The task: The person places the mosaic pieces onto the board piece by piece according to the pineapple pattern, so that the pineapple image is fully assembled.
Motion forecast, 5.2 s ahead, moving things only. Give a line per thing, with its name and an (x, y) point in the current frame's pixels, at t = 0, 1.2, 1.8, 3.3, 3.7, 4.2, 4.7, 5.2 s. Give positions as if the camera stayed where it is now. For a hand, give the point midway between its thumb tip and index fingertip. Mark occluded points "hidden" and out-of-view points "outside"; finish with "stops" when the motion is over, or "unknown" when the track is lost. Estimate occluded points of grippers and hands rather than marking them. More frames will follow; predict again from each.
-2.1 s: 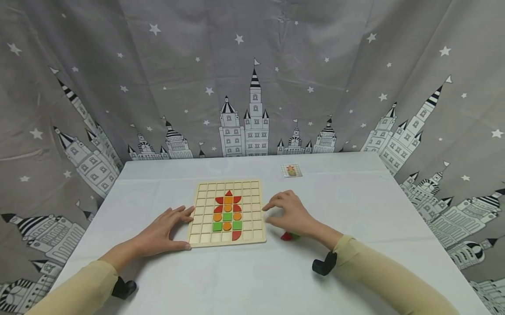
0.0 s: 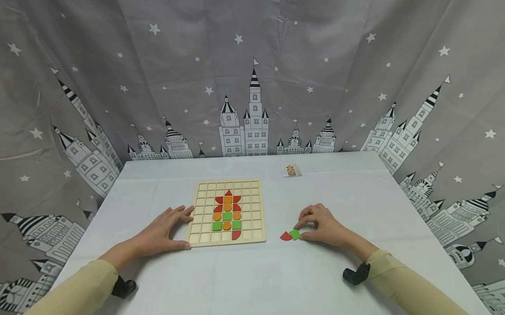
green square mosaic tile: (294, 234) (295, 235) (295, 235) (259, 225) (231, 233) (226, 234) stops
right hand: (288, 233) (289, 233) (288, 234) (253, 225) (226, 233) stops

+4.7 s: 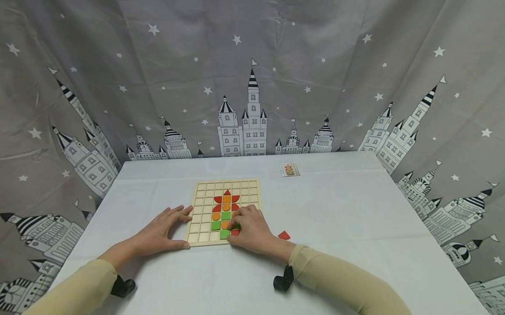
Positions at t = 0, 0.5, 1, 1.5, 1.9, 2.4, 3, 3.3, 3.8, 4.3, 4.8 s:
right hand: (220, 234) (222, 232) (244, 217) (267, 219) (274, 234) (272, 232) (271, 232) (270, 232) (274, 231) stops

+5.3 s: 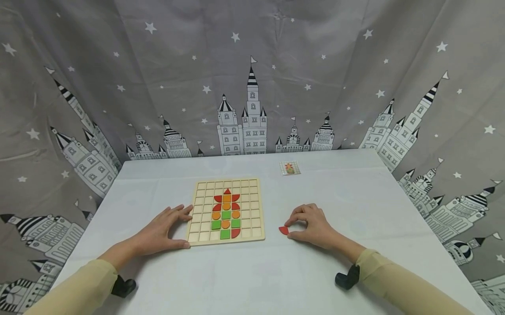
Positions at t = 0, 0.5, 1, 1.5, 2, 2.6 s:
red quarter-circle mosaic tile: (283, 230) (281, 228) (250, 223) (216, 234) (215, 233) hidden
right hand: (277, 231) (275, 229) (244, 224) (211, 234) (209, 234) unknown

